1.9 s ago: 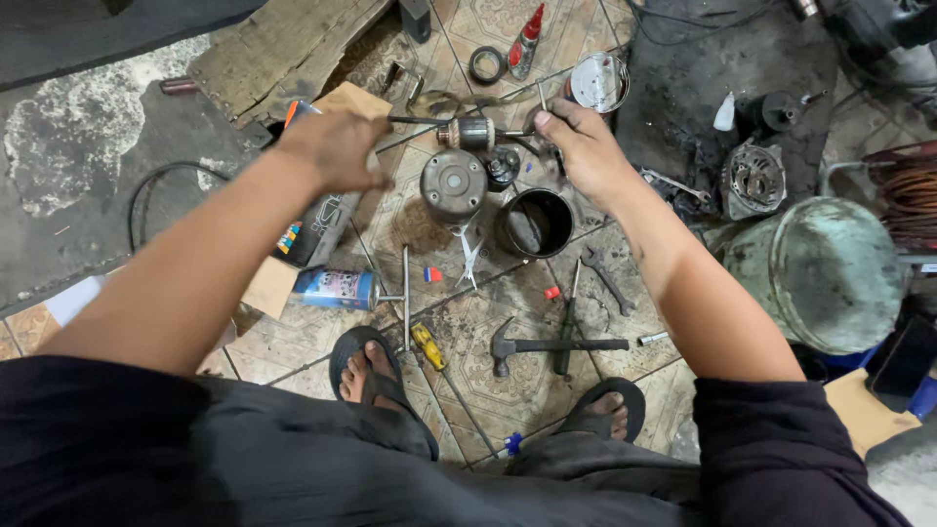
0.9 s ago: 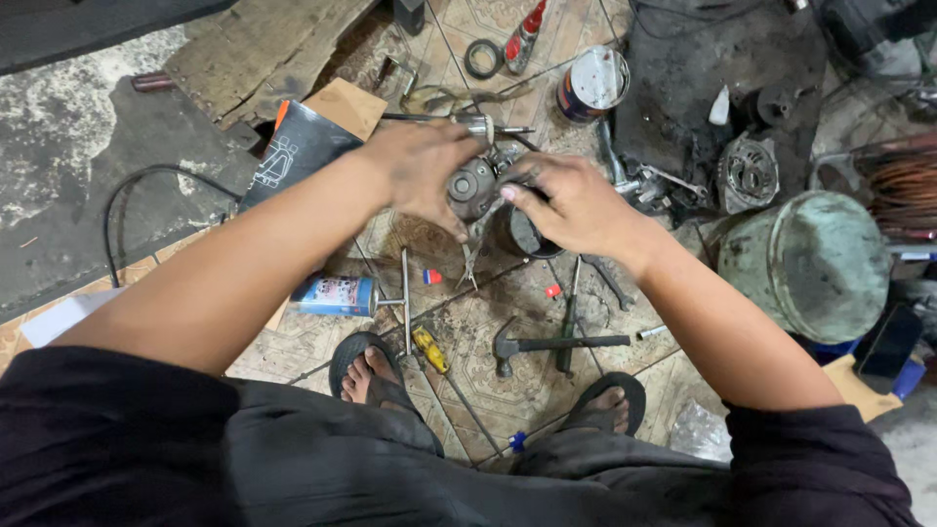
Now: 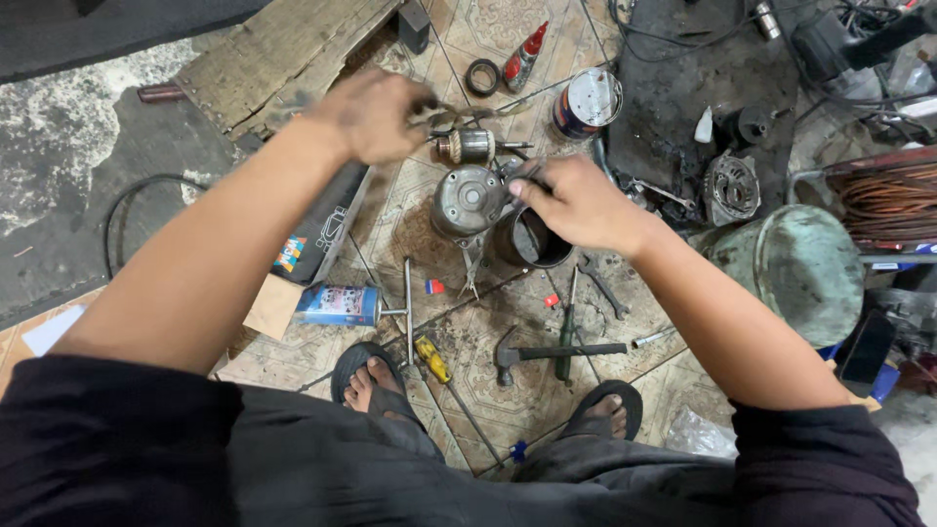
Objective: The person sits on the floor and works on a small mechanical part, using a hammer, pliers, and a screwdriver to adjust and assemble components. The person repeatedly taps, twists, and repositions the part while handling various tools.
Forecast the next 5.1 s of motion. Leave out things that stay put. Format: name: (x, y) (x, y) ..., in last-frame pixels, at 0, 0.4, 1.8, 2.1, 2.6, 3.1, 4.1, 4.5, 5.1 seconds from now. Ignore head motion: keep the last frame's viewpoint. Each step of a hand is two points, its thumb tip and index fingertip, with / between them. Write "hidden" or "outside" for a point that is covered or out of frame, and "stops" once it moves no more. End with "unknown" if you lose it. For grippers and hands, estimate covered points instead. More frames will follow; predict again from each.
small silver pronged tool: (470, 274) (470, 274) (470, 274) (470, 274) (472, 263) (495, 241) (565, 173) (594, 169) (534, 211)
long metal bolts: (520, 176) (565, 93) (563, 100) (510, 75) (482, 120) (471, 119) (507, 136) (522, 133) (432, 94)
left hand: (429, 139)/(441, 106) (559, 136)/(594, 109) (544, 122)/(543, 121) (506, 97)/(509, 77) (475, 139)/(480, 124) (462, 137)/(462, 121) (519, 166)/(514, 164) (533, 162)/(533, 157) (454, 114)/(432, 121)
right hand: (509, 185)/(521, 186) (593, 35)/(576, 44) (583, 109)/(581, 68) (586, 142)/(589, 135) (473, 289)/(489, 284) (460, 281)/(489, 280) (564, 194)/(560, 186) (560, 164)/(550, 159) (527, 213)/(515, 208)

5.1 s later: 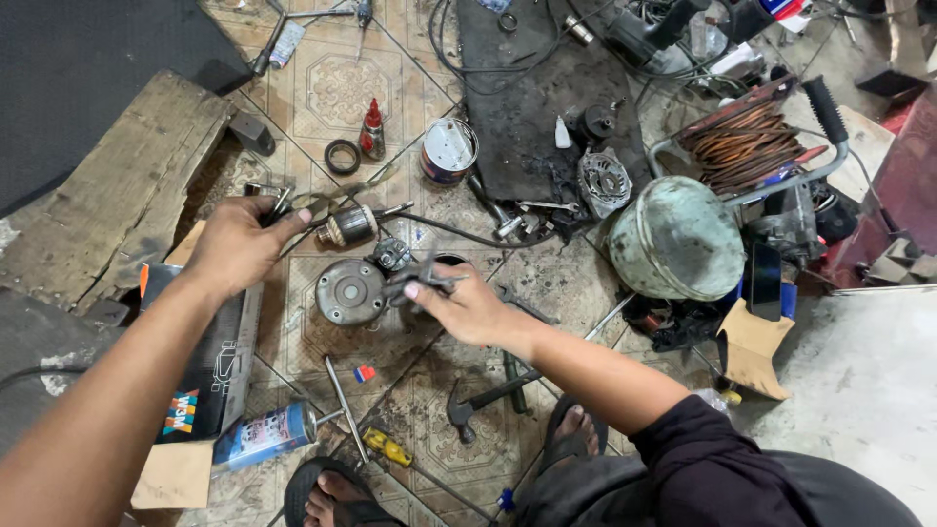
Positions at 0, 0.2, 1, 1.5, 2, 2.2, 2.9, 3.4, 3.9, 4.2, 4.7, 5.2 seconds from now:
small silver pronged tool: (417, 284) (413, 291) (406, 286) (391, 298) (381, 293) (376, 291) (304, 222) (334, 217) (302, 229) (298, 233) stops
long metal bolts: (278, 206) (297, 217) (334, 239) (324, 243) (317, 245) (315, 245) hidden hidden hidden hidden hidden hidden
left hand: (307, 219)/(291, 229) (323, 230)/(306, 228) (352, 258)/(341, 246) (351, 260)/(338, 249) (341, 256)/(325, 247) (338, 256)/(324, 247) (327, 216)/(320, 210) (353, 220)/(356, 209) (315, 229)/(318, 222) (311, 232)/(313, 224) stops
right hand: (409, 292)/(400, 287) (405, 301)/(399, 291) (407, 296)/(407, 285) (389, 305)/(399, 293) (386, 334)/(380, 312) (373, 300)/(389, 290) (415, 233)/(443, 247) (362, 251)/(365, 239) (333, 293)/(335, 272) (322, 289)/(333, 271) (328, 295)/(329, 273) (338, 287)/(329, 265)

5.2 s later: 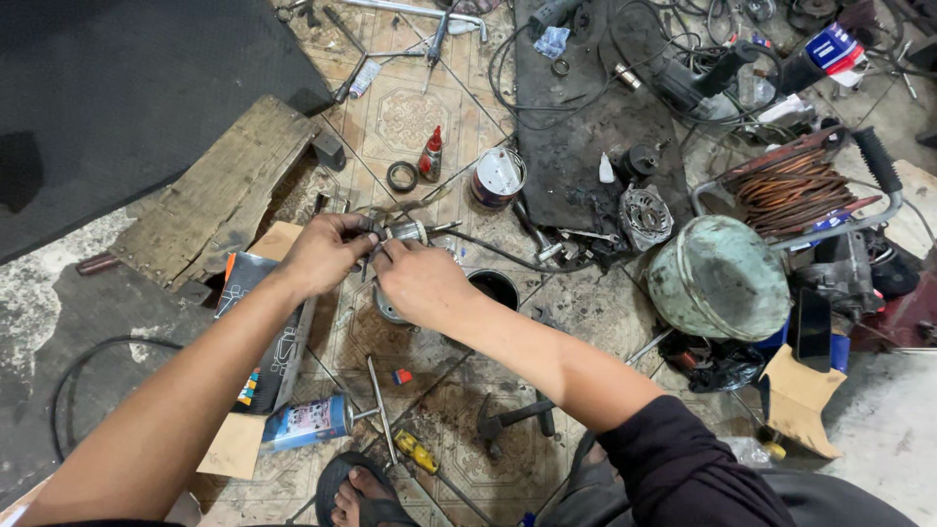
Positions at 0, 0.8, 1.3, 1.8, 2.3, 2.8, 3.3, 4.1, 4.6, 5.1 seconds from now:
black cardboard parts box: (261, 329) (261, 329) (261, 329) (261, 329) (261, 329) (261, 329) (252, 348) (262, 344) (265, 345) (268, 348)
small silver pronged tool: (367, 239) (367, 236) (363, 234) (379, 206) (404, 202) (453, 272) hidden hidden hidden hidden
left hand: (374, 241)/(375, 235) (375, 240)/(375, 231) (377, 240)/(380, 233) (381, 216)/(386, 213) (415, 207)/(410, 200) (367, 208)/(356, 201) (313, 230)/(297, 212) (309, 237)/(293, 220) stops
right hand: (395, 283)/(389, 263) (380, 281)/(396, 265) (366, 265)/(384, 246) (360, 235)/(342, 159) (425, 246)/(437, 235) (449, 292)/(446, 281) (430, 315)/(438, 298) (441, 311)/(436, 296) (423, 313)/(445, 301) (424, 312)/(445, 302)

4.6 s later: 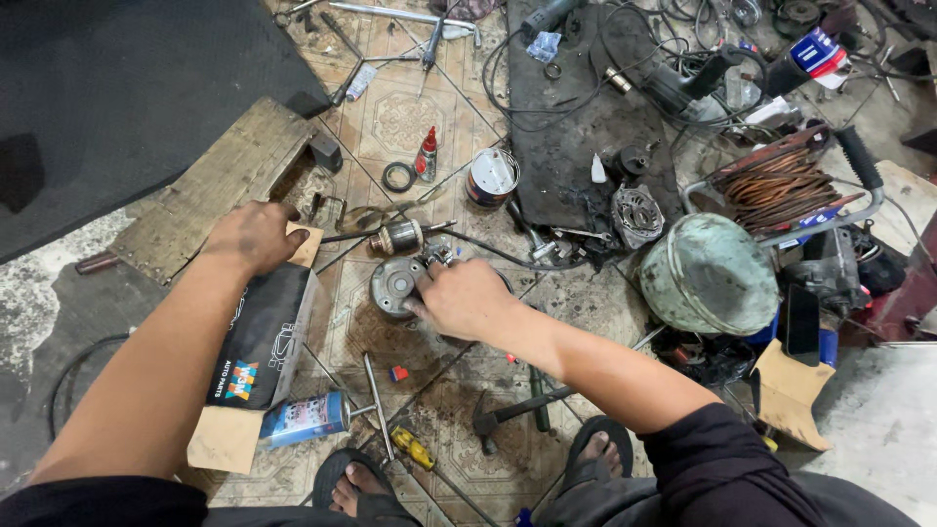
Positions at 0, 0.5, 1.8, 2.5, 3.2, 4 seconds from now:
left hand: (306, 235)/(292, 218) (309, 238)/(295, 222) (310, 243)/(302, 224) (314, 251)/(307, 232) (370, 254)/(361, 237) (377, 280)/(389, 251)
right hand: (418, 307)/(440, 295) (420, 306)/(440, 296) (435, 304)/(431, 289) (445, 295)/(468, 281) (523, 265)/(538, 258) (547, 272)/(553, 261)

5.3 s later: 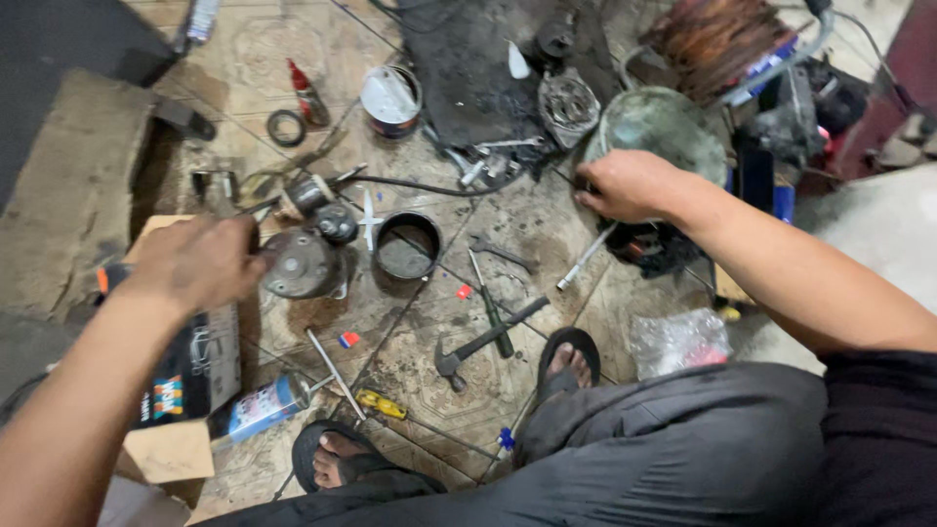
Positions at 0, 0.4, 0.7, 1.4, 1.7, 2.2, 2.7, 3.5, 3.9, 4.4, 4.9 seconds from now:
large Y-shaped socket wrench: outside outside outside outside outside outside (223, 70) (278, 255) (283, 262) (282, 272) (307, 291)
left hand: (258, 257)/(240, 245) (255, 274)/(238, 235) (103, 168)/(45, 144) (96, 191)/(21, 163) (91, 189)/(22, 164) (96, 183)/(21, 149) (136, 191)/(106, 147) (327, 296)/(293, 272) (334, 281)/(303, 265) (314, 241)/(336, 234) (329, 208)/(347, 224)
right hand: (580, 199)/(587, 186) (526, 208)/(538, 195) (386, 150)/(399, 126) (115, 45)/(83, 2) (127, 35)/(141, 19) outside (207, 79)/(214, 74) (299, 284)/(290, 257) (297, 294)/(272, 279) (293, 307)/(333, 268) (320, 331)/(350, 294)

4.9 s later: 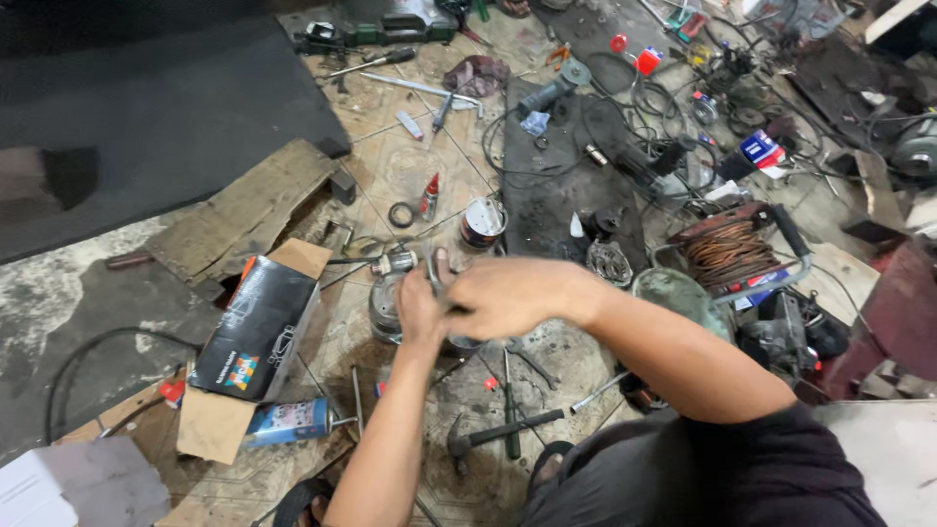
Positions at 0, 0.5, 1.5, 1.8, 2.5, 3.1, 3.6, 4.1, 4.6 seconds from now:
large Y-shaped socket wrench: (442, 290) (415, 249) (423, 244) (414, 256) (419, 252) (447, 255) (405, 265) (404, 262) (402, 239)
left hand: (445, 260)/(445, 279) (458, 269)/(447, 254) (455, 269)/(447, 268) (455, 272)/(446, 262) (451, 269)/(444, 255) (456, 274)/(449, 271) (439, 277)/(426, 278) (422, 317)/(372, 261) (428, 309)/(380, 273)
right hand: (449, 313)/(467, 303) (413, 271)/(426, 252) (422, 268)/(440, 258) (418, 278)/(422, 266) (421, 269)/(428, 256) (443, 303)/(443, 277) (413, 287)/(443, 274) (409, 282)/(447, 272) (413, 269)/(443, 270)

